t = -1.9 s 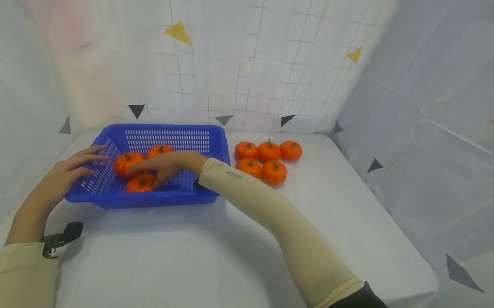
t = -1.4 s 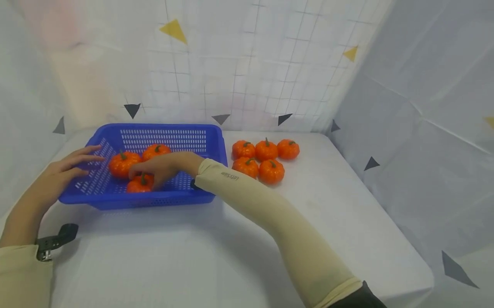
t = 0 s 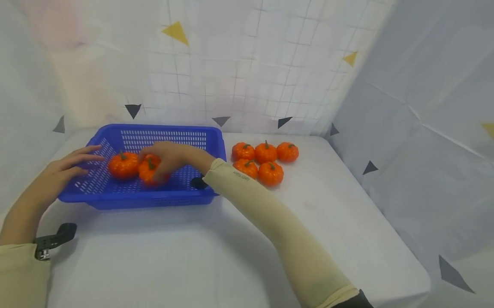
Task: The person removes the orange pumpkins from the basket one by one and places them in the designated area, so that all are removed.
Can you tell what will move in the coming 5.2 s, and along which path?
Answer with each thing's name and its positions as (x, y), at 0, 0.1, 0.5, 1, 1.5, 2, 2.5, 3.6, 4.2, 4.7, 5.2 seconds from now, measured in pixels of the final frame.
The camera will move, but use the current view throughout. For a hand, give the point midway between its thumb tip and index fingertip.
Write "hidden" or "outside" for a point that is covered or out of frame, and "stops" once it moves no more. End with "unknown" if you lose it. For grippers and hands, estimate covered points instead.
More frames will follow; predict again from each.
small orange pumpkin: (153, 171) (154, 169) (155, 159) (156, 153) (173, 151) (194, 152) (217, 148) (273, 148) (290, 152) (294, 158) (297, 160)
right hand: (151, 173) (151, 171) (152, 158) (155, 150) (169, 149) (192, 149) (216, 144) (274, 148) (293, 152) (298, 156) (300, 158)

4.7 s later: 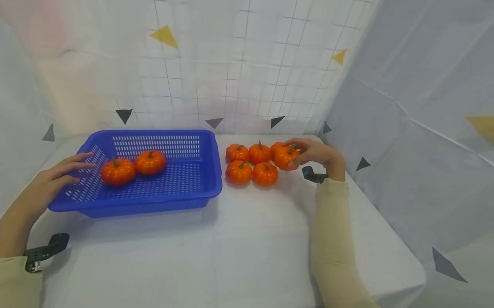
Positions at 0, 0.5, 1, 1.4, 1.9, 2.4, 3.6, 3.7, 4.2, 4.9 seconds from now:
small orange pumpkin: (287, 157) (290, 159) (288, 162) (289, 165) (288, 168) stops
right hand: (291, 155) (294, 157) (293, 160) (293, 163) (292, 165) (291, 165) (279, 140) (268, 141) (234, 147) (181, 143)

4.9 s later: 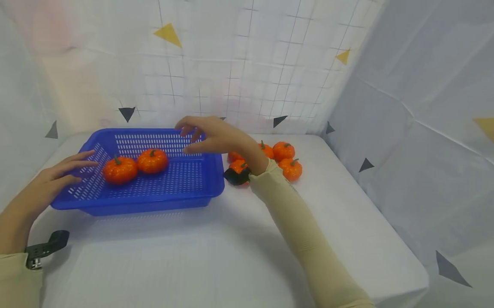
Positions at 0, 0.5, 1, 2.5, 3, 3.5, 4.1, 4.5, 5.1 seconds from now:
small orange pumpkin: (153, 161) (153, 161) (153, 161) (153, 169) (154, 172) (152, 169) (148, 156) (148, 149) (153, 148)
right hand: (184, 142) (154, 138) (145, 146) (154, 168) (155, 172) (151, 170) (146, 155) (146, 148) (151, 145)

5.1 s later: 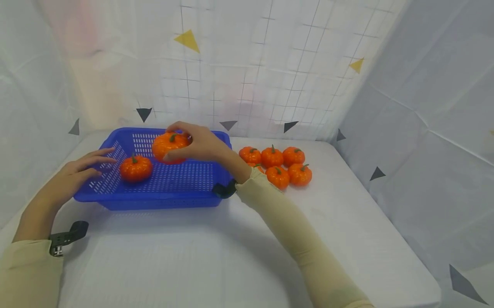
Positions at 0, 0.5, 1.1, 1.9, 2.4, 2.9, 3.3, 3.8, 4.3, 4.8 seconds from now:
small orange pumpkin: (171, 148) (187, 149) (207, 154) (213, 153) (232, 164) (245, 178) (257, 193) (253, 195) (253, 202) (254, 201)
right hand: (170, 146) (187, 147) (207, 151) (214, 150) (232, 162) (247, 180) (260, 195) (255, 195) (256, 201) (258, 201)

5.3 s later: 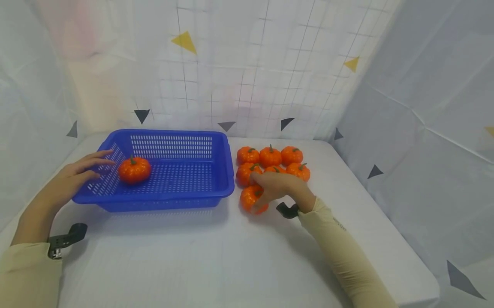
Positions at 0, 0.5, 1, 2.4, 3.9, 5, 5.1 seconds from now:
right hand: (257, 200) (258, 199) (260, 196) (242, 168) (172, 145) (143, 156) (143, 157)

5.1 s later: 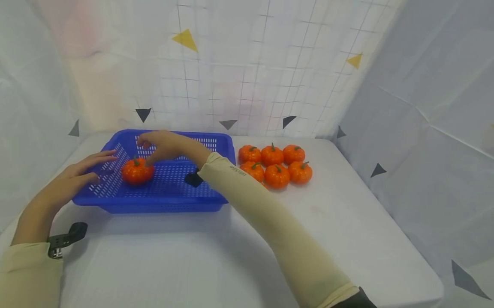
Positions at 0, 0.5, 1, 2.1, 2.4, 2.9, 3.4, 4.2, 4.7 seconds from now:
small orange pumpkin: (138, 172) (139, 172) (137, 170) (131, 187) (130, 191) (131, 192) (141, 182) (155, 170) (166, 159)
right hand: (145, 156) (145, 167) (144, 170) (140, 185) (136, 190) (136, 192) (143, 183) (156, 170) (168, 159)

